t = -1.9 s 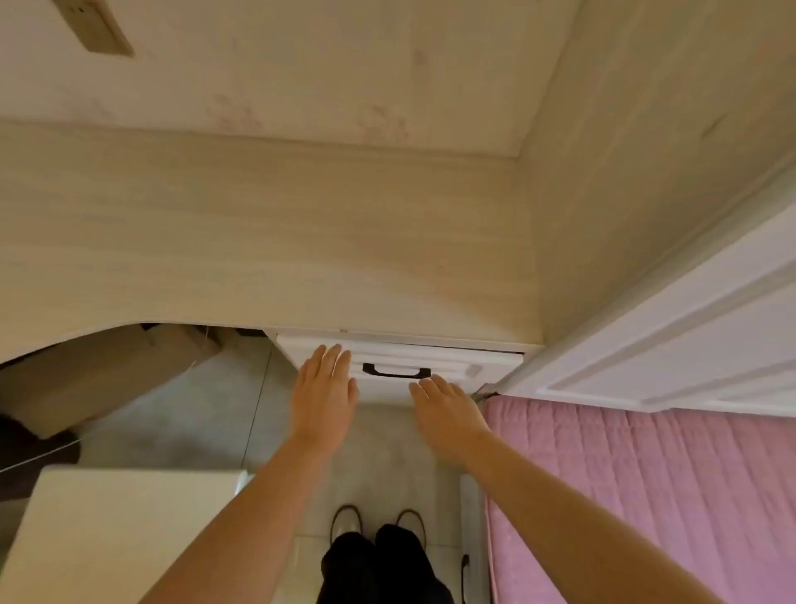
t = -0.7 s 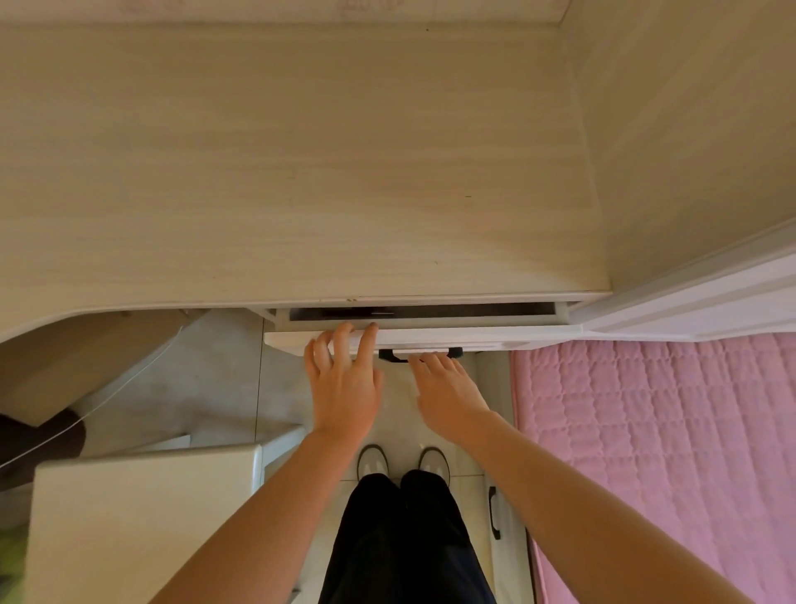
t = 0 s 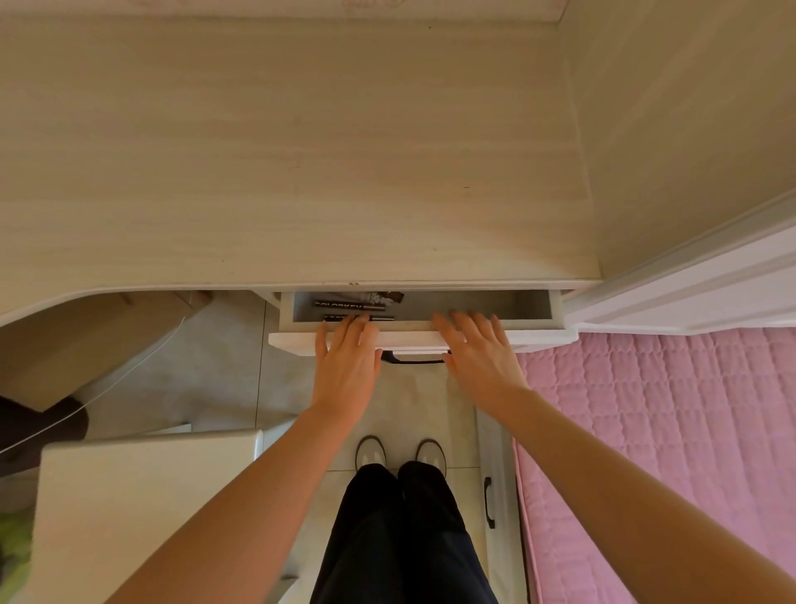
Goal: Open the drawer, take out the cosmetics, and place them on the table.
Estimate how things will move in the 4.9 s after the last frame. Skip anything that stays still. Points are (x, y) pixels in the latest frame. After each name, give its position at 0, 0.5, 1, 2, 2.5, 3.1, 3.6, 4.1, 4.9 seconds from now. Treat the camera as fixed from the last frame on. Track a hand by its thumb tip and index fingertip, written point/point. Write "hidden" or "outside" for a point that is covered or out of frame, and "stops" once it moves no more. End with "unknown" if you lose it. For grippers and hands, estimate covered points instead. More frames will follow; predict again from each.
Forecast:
white drawer with black handle: (420, 320) (421, 340) (422, 367) (426, 383) stops
round white compact with metal ring: hidden (414, 353) (414, 353) (414, 353) (414, 353) (391, 313) (397, 325) (418, 379) hidden
blue and gold ornate compact: hidden hidden (418, 312) (418, 312) (418, 312) (414, 312) (417, 319) (462, 344) (438, 399)
left hand: (373, 356)/(369, 337) (372, 389)/(375, 354) (362, 452)/(370, 417) (377, 400)/(375, 397) (395, 359)/(383, 335) (409, 372)/(386, 343) (406, 380)/(402, 342) (415, 383)/(394, 358) (343, 391)/(310, 370)
right hand: (450, 350)/(439, 312) (467, 394)/(444, 355) (472, 457)/(447, 411) (461, 410)/(456, 391) (431, 338)/(438, 319) (415, 335)/(435, 305) (420, 335)/(431, 312) (461, 349)/(469, 326) (438, 371)/(449, 334)

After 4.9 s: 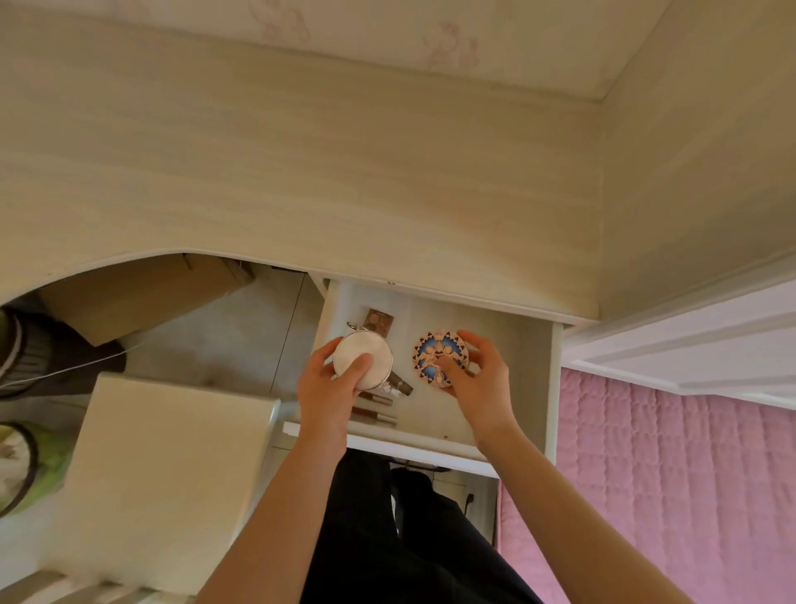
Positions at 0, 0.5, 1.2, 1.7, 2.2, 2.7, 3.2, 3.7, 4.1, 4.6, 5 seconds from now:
round white compact with metal ring: (363, 359) (291, 217) (284, 181) (289, 192) (289, 192) (302, 182) (318, 150) (320, 150) (314, 153) stops
blue and gold ornate compact: (442, 359) (364, 232) (344, 195) (345, 207) (342, 208) (346, 204) (355, 163) stops
left hand: (368, 358)/(345, 338) (312, 236)/(293, 219) (300, 201)/(285, 184) (300, 206)/(288, 194) (304, 211)/(295, 185) (314, 209)/(313, 182) (326, 170)/(323, 147) (325, 166)/(321, 144) (319, 190)/(319, 164) (354, 306)/(356, 283) (384, 356)/(383, 331)
right hand: (444, 359)/(458, 332) (381, 248)/(399, 228) (355, 204)/(369, 189) (355, 216)/(366, 198) (350, 212)/(364, 196) (339, 228)/(351, 199) (346, 174)/(360, 147) (347, 171)/(360, 138) (366, 195)/(378, 164) (406, 296)/(413, 264) (446, 371)/(454, 344)

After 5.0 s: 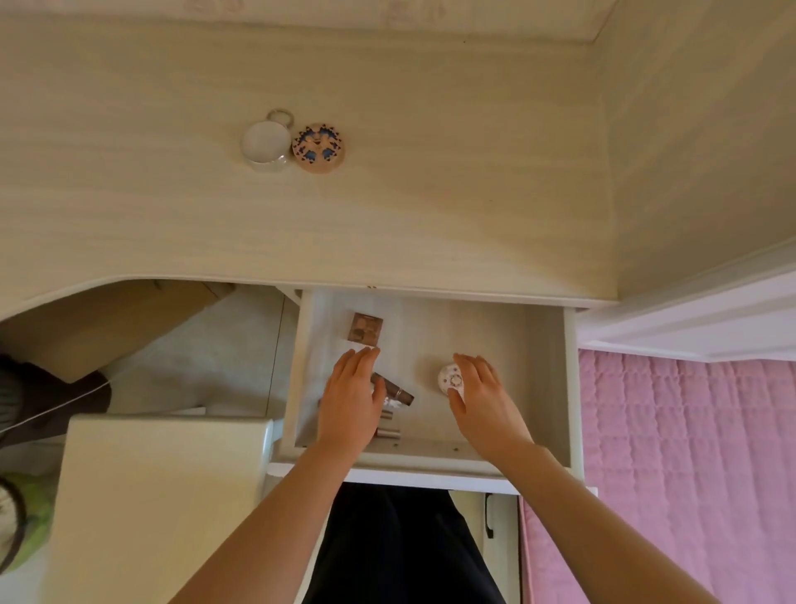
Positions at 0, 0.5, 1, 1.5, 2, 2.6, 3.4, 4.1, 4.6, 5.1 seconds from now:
square brown eyeshadow palette: (364, 329) (369, 331) (373, 329) (387, 356) (389, 370) (345, 373) (274, 239) (268, 240) (268, 241) (271, 213)
small white floral jar: (451, 380) (454, 383) (453, 383) (453, 385) (468, 395) (434, 357) (331, 230) (310, 226) (307, 230) (312, 204)
left hand: (379, 376)/(375, 346) (374, 337)/(359, 315) (384, 339)/(365, 317) (386, 357)/(382, 339) (391, 370)/(377, 351) (342, 368)/(336, 342) (266, 224)/(257, 204) (258, 226)/(246, 220) (271, 272)/(265, 241) (267, 231)/(267, 212)
right hand: (452, 387)/(457, 353) (459, 381)/(472, 367) (453, 385)/(470, 375) (445, 389)/(461, 368) (463, 394)/(466, 369) (440, 347)/(436, 326) (335, 212)/(335, 196) (313, 207)/(313, 197) (292, 243)/(316, 204) (303, 222)/(324, 180)

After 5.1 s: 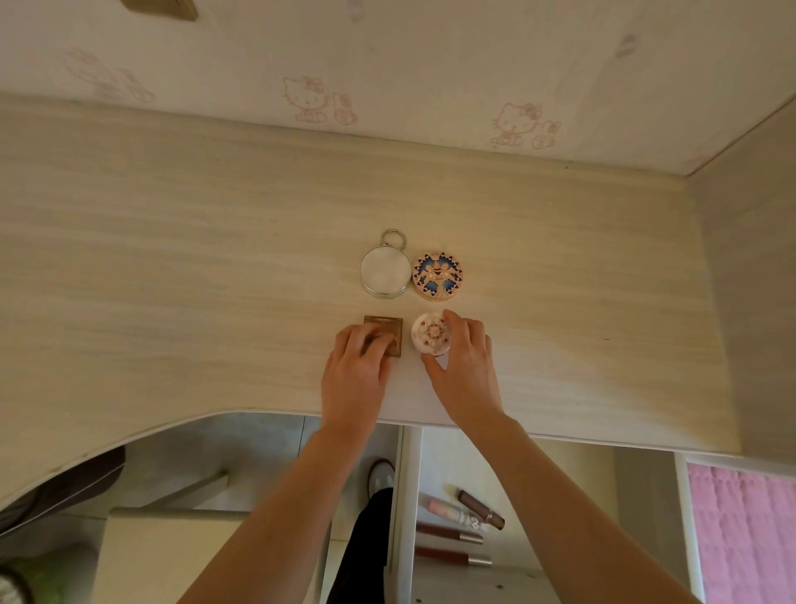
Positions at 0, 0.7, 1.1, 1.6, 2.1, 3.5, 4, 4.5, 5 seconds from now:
pink lip gloss with patterned cap: (453, 513) (453, 513) (453, 513) (453, 513) (454, 508) (445, 510) (442, 489) (440, 481) (445, 494)
slim brown lip gloss with metallic cap: (448, 533) (448, 533) (448, 533) (448, 533) (448, 533) (445, 525) (449, 501) (450, 490) (463, 514)
slim red lip gloss with silver cap: (451, 557) (451, 557) (451, 557) (451, 557) (451, 557) (448, 552) (451, 555) (474, 555) (541, 542)
short brown lipstick tube: (481, 509) (481, 509) (481, 509) (481, 509) (473, 497) (468, 547) (469, 544) (488, 550) (556, 547)
left hand: (384, 362)/(384, 341) (387, 364)/(386, 334) (428, 459)/(425, 428) (472, 552)/(476, 524) (458, 514)/(465, 499) (450, 528)/(453, 531) (455, 514)/(448, 503) (457, 504)/(450, 500) (483, 524)/(482, 514)
right hand: (425, 356)/(446, 311) (449, 358)/(464, 314) (496, 436)/(497, 393) (527, 532)/(519, 492) (485, 512)/(484, 490) (474, 564)/(467, 553) (479, 555)/(475, 542) (504, 562)/(499, 560) (552, 572)/(549, 555)

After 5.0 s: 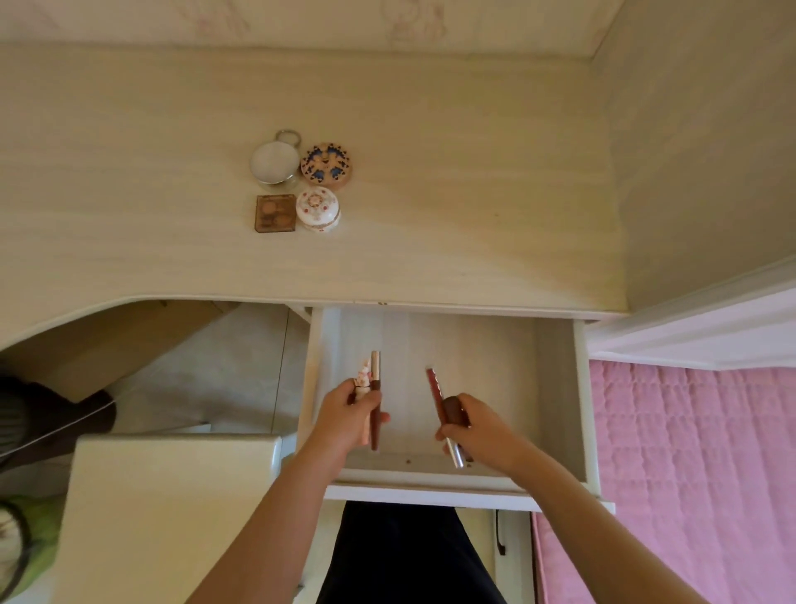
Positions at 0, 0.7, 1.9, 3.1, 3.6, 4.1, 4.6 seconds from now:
pink lip gloss with patterned cap: (363, 386) (402, 338) (388, 177) (378, 174) (378, 170) (374, 177) (374, 177)
slim brown lip gloss with metallic cap: (376, 399) (417, 361) (399, 195) (386, 186) stops
slim red lip gloss with silver cap: (444, 415) (461, 348) (406, 193) (392, 178) stops
short brown lipstick tube: (456, 417) (479, 366) (415, 191) (412, 187) (410, 183) stops
left hand: (377, 392)/(379, 386) (421, 347)/(425, 348) (388, 176)/(383, 181) (369, 171)/(370, 164) (368, 170)/(371, 172) (389, 258)/(388, 219) (410, 453)/(409, 411)
right hand: (441, 430)/(440, 417) (463, 359)/(457, 353) (402, 182)/(412, 185) (408, 176)/(419, 169) (411, 180)/(414, 176) (439, 269)/(439, 234) (451, 443)/(453, 397)

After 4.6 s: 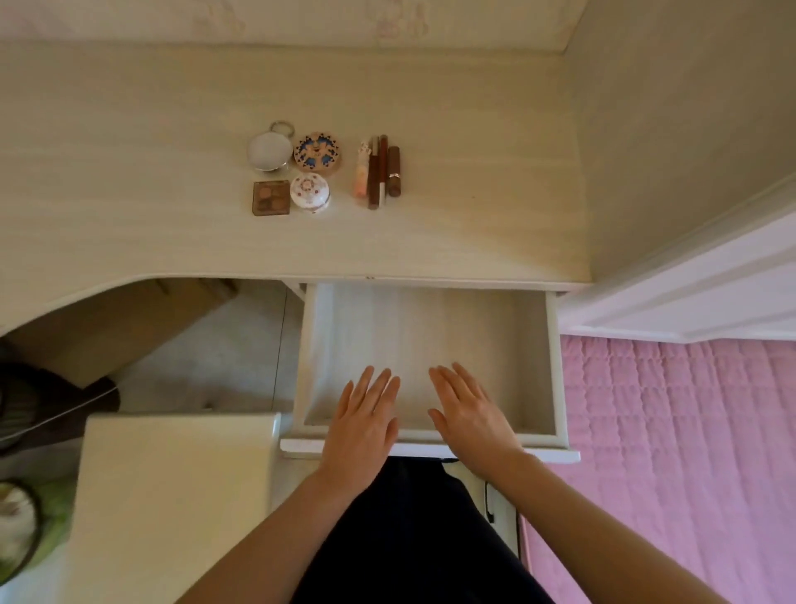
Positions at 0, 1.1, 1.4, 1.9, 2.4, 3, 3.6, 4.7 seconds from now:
white drawer with black handle: (430, 371) (431, 369) (431, 356) (430, 336) (427, 331) (429, 334) (427, 315) (426, 298)
left hand: (394, 417)/(394, 382) (389, 449)/(395, 413) (388, 419)/(394, 383) (389, 371)/(391, 342) (369, 378)/(368, 365) (349, 345)/(347, 349) (341, 320)/(345, 321) (329, 297)/(349, 295)
right hand: (430, 406)/(433, 367) (440, 459)/(424, 421) (446, 418)/(423, 388) (445, 372)/(425, 344) (453, 386)/(446, 380) (494, 352)/(495, 358) (496, 321)/(494, 327) (501, 307)/(496, 303)

